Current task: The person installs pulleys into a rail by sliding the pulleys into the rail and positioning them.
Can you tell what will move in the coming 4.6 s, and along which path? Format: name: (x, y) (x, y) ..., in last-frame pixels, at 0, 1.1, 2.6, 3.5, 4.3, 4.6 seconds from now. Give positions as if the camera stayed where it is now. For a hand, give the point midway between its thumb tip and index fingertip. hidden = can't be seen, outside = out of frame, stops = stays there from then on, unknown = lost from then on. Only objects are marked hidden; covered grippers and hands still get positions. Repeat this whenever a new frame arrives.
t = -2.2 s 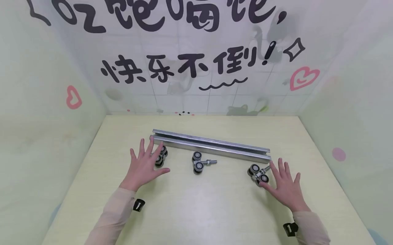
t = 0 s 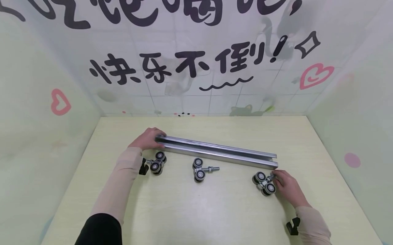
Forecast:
metal four-wheel pulley with bolt: (265, 183) (265, 183) (265, 184) (255, 188) stops
right hand: (268, 175) (268, 175) (272, 179) (255, 182) stops

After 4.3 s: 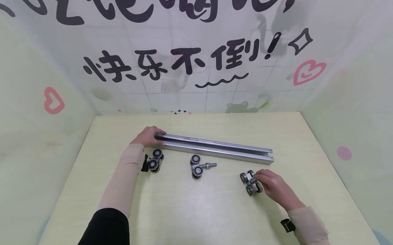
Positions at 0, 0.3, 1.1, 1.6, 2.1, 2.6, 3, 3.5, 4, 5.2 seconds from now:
metal four-wheel pulley with bolt: (252, 182) (250, 184) (251, 184) (253, 183) (253, 183) (253, 183) (253, 183) (253, 183) (254, 181) (275, 174)
right hand: (251, 179) (251, 178) (252, 179) (252, 178) (252, 177) (251, 179) (252, 178) (253, 178) (255, 176) (277, 169)

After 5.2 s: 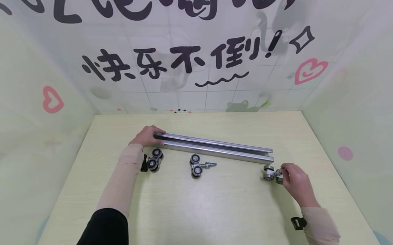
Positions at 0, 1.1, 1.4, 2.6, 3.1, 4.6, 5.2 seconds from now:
metal four-wheel pulley with bolt: (274, 174) (287, 168) (287, 166) (281, 159) (278, 158) (266, 154) (263, 155)
right hand: (277, 169) (290, 163) (290, 160) (283, 152) (279, 152) (264, 150) (261, 149)

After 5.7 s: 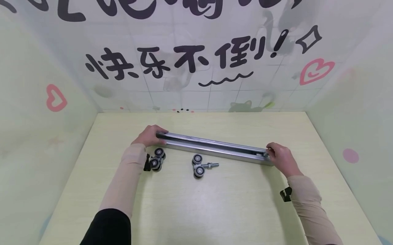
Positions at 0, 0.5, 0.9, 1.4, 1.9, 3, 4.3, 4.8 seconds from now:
left hand: (162, 137) (162, 137) (161, 137) (162, 137) (162, 138) (232, 140) (263, 152) (262, 153)
right hand: (262, 150) (263, 147) (263, 159) stops

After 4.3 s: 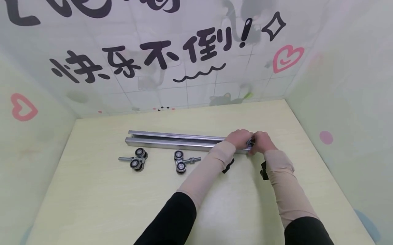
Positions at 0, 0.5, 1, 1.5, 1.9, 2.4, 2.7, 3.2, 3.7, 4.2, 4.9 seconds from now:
metal four-wheel pulley with bolt: (249, 143) (249, 143) (249, 143) (244, 141) (240, 141) (235, 141) (233, 141) (228, 140) (222, 140) (217, 139) (209, 139)
left hand: (243, 143) (242, 143) (242, 144) (236, 144) (233, 143) (229, 143) (226, 143) (223, 143) (216, 142) (211, 142) (204, 141)

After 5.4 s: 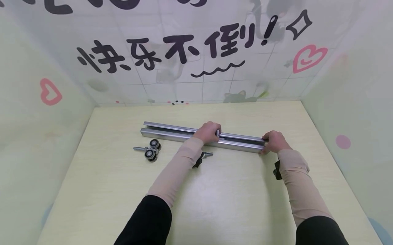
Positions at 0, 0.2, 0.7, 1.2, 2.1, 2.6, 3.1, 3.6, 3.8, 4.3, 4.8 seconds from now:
metal four-wheel pulley with bolt: (217, 134) (215, 134) (211, 133) (206, 132) (194, 131) (188, 130) (185, 129) (175, 127) (171, 127) (164, 126) (158, 125)
left hand: (213, 137) (211, 136) (206, 136) (202, 136) (189, 134) (184, 133) (180, 132) (171, 130) (168, 130) (160, 129) (155, 129)

